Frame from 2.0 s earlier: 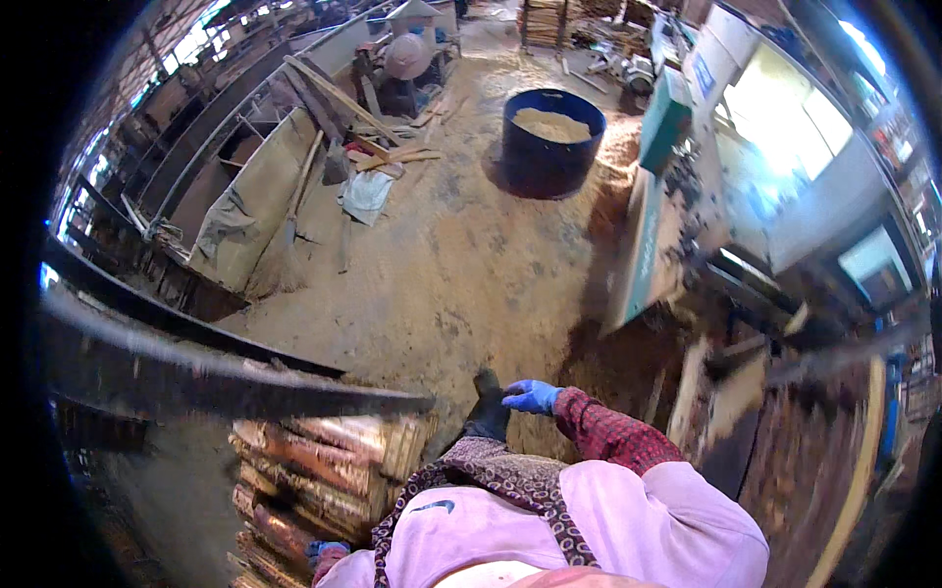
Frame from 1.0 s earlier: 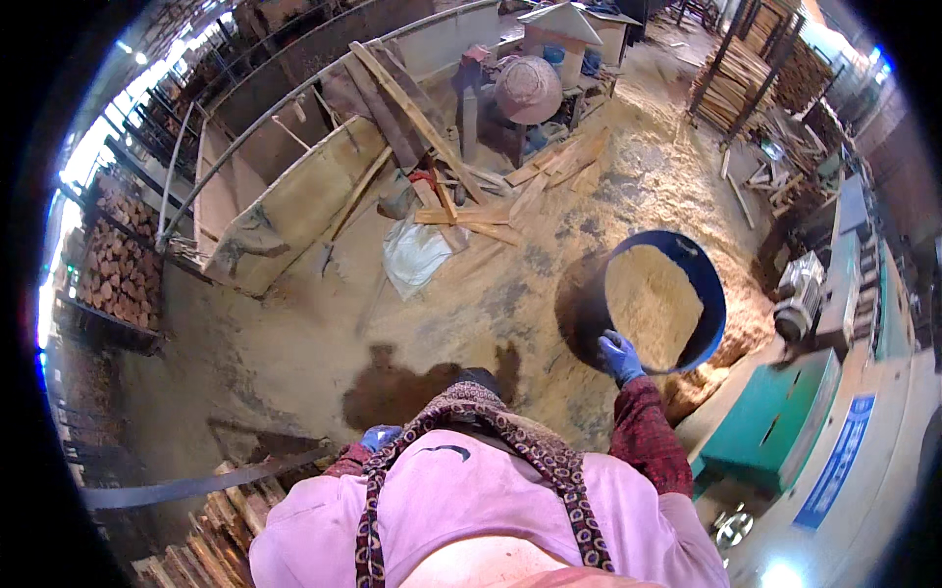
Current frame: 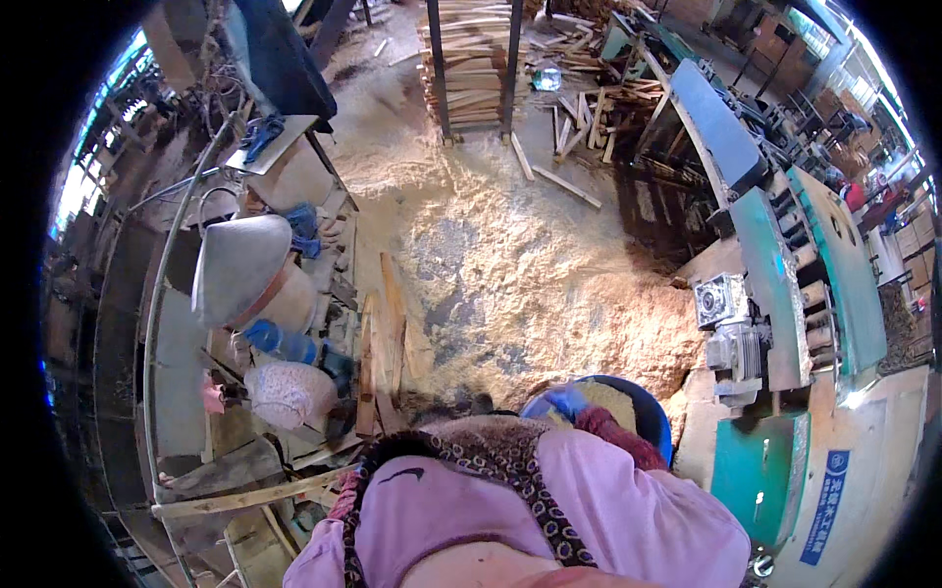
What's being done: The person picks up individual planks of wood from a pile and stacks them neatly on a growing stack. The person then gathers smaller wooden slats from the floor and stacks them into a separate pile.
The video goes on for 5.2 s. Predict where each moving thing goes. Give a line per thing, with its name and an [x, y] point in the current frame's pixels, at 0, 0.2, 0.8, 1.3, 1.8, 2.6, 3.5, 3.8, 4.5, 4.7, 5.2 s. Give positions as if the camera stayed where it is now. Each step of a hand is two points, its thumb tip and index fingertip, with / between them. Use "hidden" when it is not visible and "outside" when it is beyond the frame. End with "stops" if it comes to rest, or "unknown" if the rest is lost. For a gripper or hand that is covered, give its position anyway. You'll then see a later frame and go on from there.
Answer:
short tan wooden slat: [521, 156] [521, 156] [521, 156] [521, 156] [521, 156] [514, 151] [563, 112] [563, 112] [563, 112] [563, 112] hidden
short pale wooden slat: [567, 187] [567, 187] [567, 187] [567, 187] [567, 187] [566, 185] [571, 111] [571, 111] [571, 111] [571, 111] hidden
reddish wooden slat: hidden hidden hidden hidden hidden hidden [622, 71] [594, 53] [605, 57] [588, 66] [571, 65]
left hand: [393, 437]/[393, 433] [402, 385]/[401, 383] [457, 121]/[456, 126] [506, 93]/[503, 99] [533, 101]/[532, 104] [534, 129]/[528, 130] [578, 91]/[578, 97] [598, 75]/[599, 79] [606, 77]/[604, 82] [591, 88]/[586, 91] [569, 85]/[571, 90]
right hand: [544, 399]/[547, 400] [548, 290]/[552, 291] [584, 209]/[583, 218] [599, 97]/[601, 103] [585, 116]/[585, 125] [574, 152]/[574, 152] [635, 87]/[642, 86] [601, 71]/[606, 75] [614, 70]/[615, 74] [609, 70]/[612, 70] [610, 83]/[614, 87]

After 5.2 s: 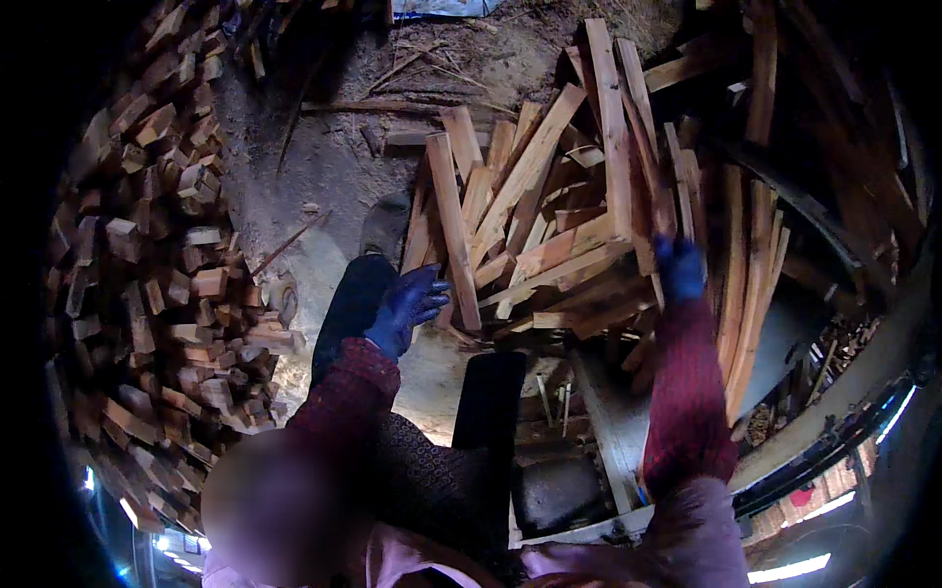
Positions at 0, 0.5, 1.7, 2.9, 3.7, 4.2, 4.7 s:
dark bark-covered slat: hidden hidden hidden [718, 309] [576, 350] [502, 301] [466, 327]
tan wooden slat: hidden hidden hidden [704, 250] [511, 291] [472, 250] [472, 250]
left hand: [424, 275]/[434, 271] [444, 271]/[452, 269] [461, 275]/[468, 271] [699, 331]/[693, 324] [551, 366]/[547, 342] [503, 327]/[493, 317] [470, 345]/[465, 333]
right hand: [658, 239]/[664, 240] [606, 280]/[648, 258] [734, 132]/[736, 119] [717, 349]/[736, 339] [558, 411]/[571, 376] [714, 324]/[746, 322] [701, 291]/[721, 281]

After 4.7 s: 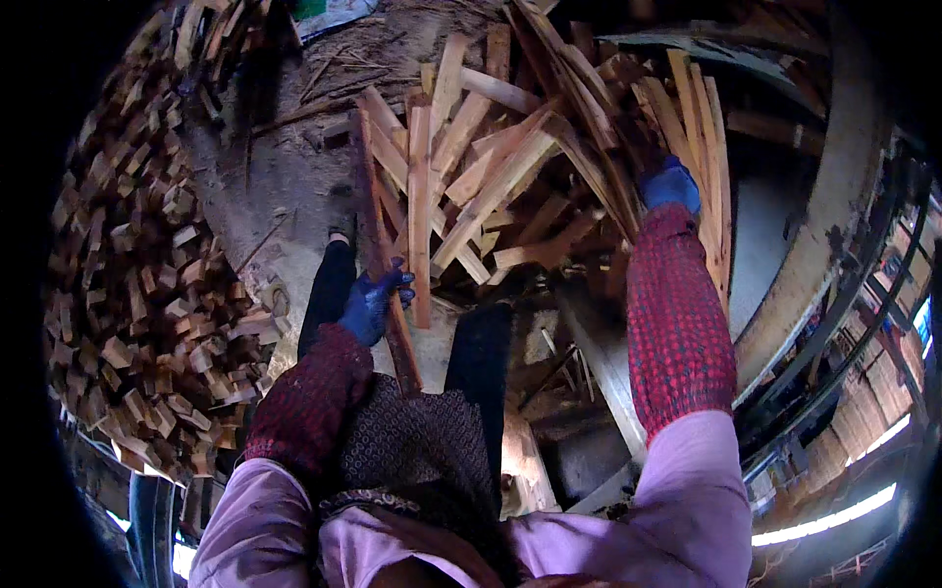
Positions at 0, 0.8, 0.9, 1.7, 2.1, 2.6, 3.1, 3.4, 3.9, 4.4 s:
dark bark-covered slat: [381, 250] [567, 405] [567, 405] hidden hidden hidden hidden hidden hidden hidden
bundle of long wooden planks: hidden [686, 229] [686, 229] [593, 223] [519, 227] [409, 327] [359, 389] [167, 561] hidden hidden
left hand: [398, 272]/[399, 267] [508, 381]/[525, 370] [519, 370]/[536, 358] [532, 203]/[544, 202] [485, 222]/[477, 188] [407, 339]/[393, 329] [331, 411]/[317, 330] [167, 563]/[150, 491] unknown
right hand: [636, 169]/[658, 154] [583, 366]/[607, 344] [611, 350]/[636, 331] [588, 272]/[610, 268] [523, 241]/[527, 223] [443, 349]/[411, 328] [435, 417]/[405, 336] outside/[258, 568] unknown

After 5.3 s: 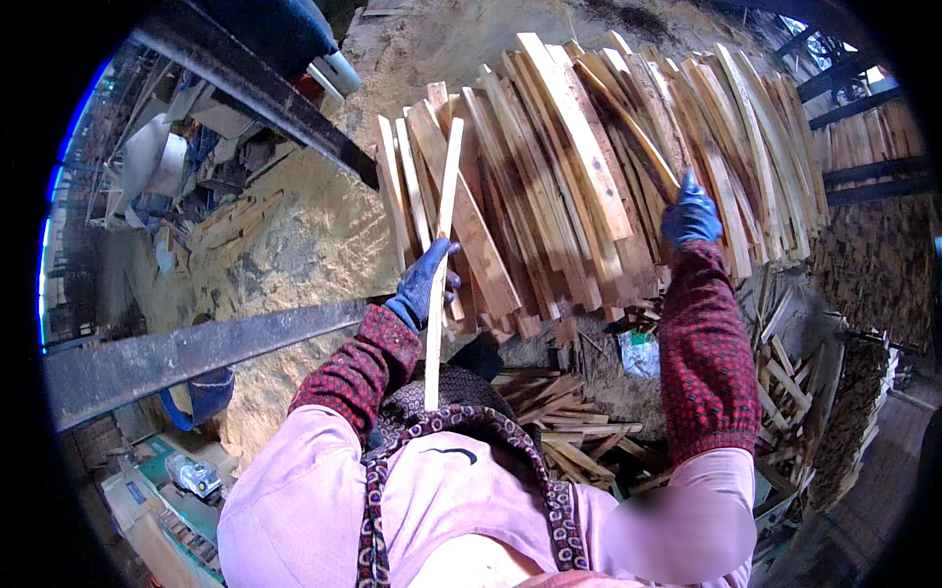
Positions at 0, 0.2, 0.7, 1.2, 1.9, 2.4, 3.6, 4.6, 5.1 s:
brown wooden plank: [630, 129] [665, 158] [634, 167] [634, 167] [634, 167] [634, 167] hidden hidden hidden
thin pale wooden strip: [440, 262] [447, 249] [470, 279] [508, 319] [659, 397] hidden hidden hidden hidden
bark-edged wooden strip: hidden hidden [452, 270] [479, 306] [619, 408] hidden hidden hidden hidden
pale wooden plank: hidden hidden hidden [469, 350] [639, 403] [551, 405] hidden hidden hidden
bunch of short reddish slats: hidden hidden hidden hidden hidden hidden [515, 407] [537, 411] [537, 411]
wide reddish plank: hidden hidden hidden hidden hidden hidden [552, 419] [588, 427] hidden
wide orange plank: hidden hidden hidden hidden hidden hidden [573, 450] [585, 449] [607, 461]
left hand: [443, 242]/[459, 251] [454, 234]/[479, 239] [471, 280]/[475, 280] [470, 320]/[487, 319] [610, 438]/[621, 399] [537, 414]/[537, 399] [504, 414]/[506, 405] [570, 426]/[577, 417] [508, 428]/[515, 422]
right hand: [680, 208]/[694, 180] [675, 259]/[686, 242] [549, 322]/[559, 282] [498, 457]/[504, 422] [614, 415]/[618, 404] [553, 409]/[553, 413] [513, 421]/[522, 419] [546, 422]/[536, 414] [577, 456]/[577, 452]

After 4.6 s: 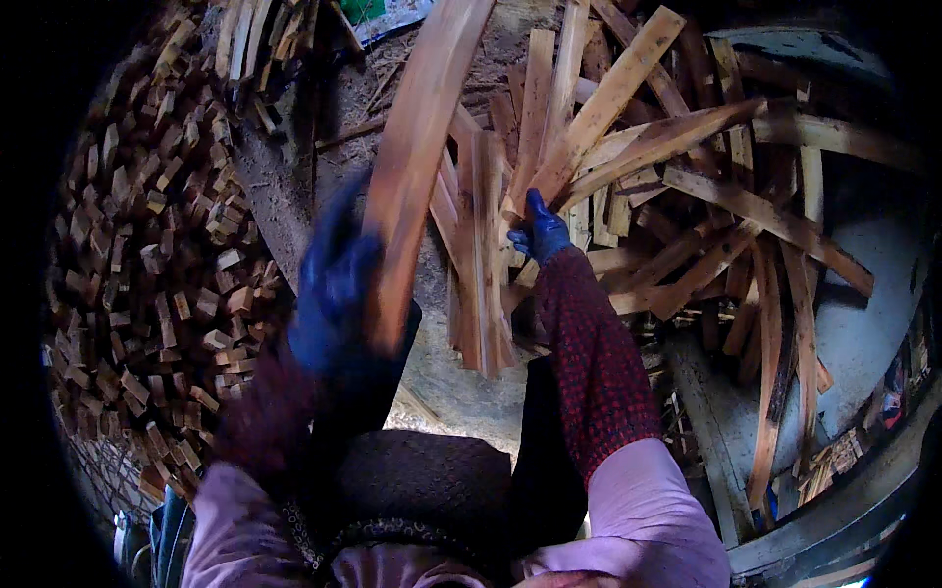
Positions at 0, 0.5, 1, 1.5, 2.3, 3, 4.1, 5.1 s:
wide orange plank: [603, 110] [596, 59] hidden hidden hidden hidden hidden hidden
tapered bark-edged slat: [659, 147] [659, 147] [634, 162] [480, 238] [440, 235] [448, 225] [458, 194] [460, 221]
knotty wooden plank: [773, 220] [773, 220] [773, 220] [769, 211] [590, 201] [520, 190] stops
long pale plank: hidden hidden hidden [660, 96] [660, 96] [660, 96] [665, 153] hidden
long reddish plank: hidden hidden hidden hidden [603, 44] [603, 44] [603, 44] [647, 107]
left hand: [374, 250]/[377, 203] [488, 323]/[488, 294] [481, 272]/[471, 243] [492, 274]/[495, 264] [453, 251]/[457, 244] [460, 243]/[463, 238] [453, 228]/[466, 217] [476, 255]/[494, 241]
right hand: [534, 191]/[526, 203] [584, 158]/[580, 148] [574, 188]/[572, 191] [718, 221]/[717, 214] [546, 274]/[551, 259] [542, 116]/[564, 114] [626, 205]/[643, 183] [648, 194]/[668, 190]

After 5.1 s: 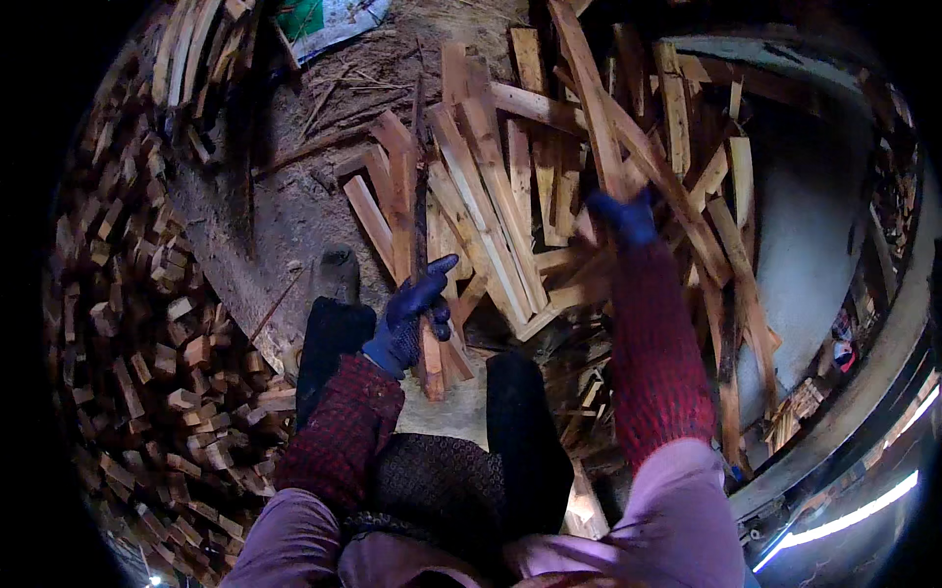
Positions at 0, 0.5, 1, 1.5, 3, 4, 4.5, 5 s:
tapered bark-edged slat: [422, 243] [391, 227] [396, 232] [398, 235] [406, 222] [411, 222] [383, 217] hidden
long reddish plank: [598, 118] [497, 195] [484, 180] [484, 180] [484, 180] [484, 180] hidden hidden
yellowish wooden plank: hidden [568, 120] [568, 120] [568, 120] [568, 120] [551, 103] outside hidden
left hand: [444, 276]/[457, 260] [420, 256]/[432, 237] [415, 270]/[429, 259] [419, 272]/[428, 261] [423, 246]/[433, 237] [429, 251]/[441, 245] [418, 253]/[419, 240] [209, 127]/[210, 116]
right hand: [599, 200]/[616, 194] [513, 380]/[523, 325] [576, 230]/[617, 183] [537, 249]/[554, 225] [606, 68]/[623, 36] [542, 181]/[560, 179] [575, 138]/[579, 123] [509, 210]/[532, 198]

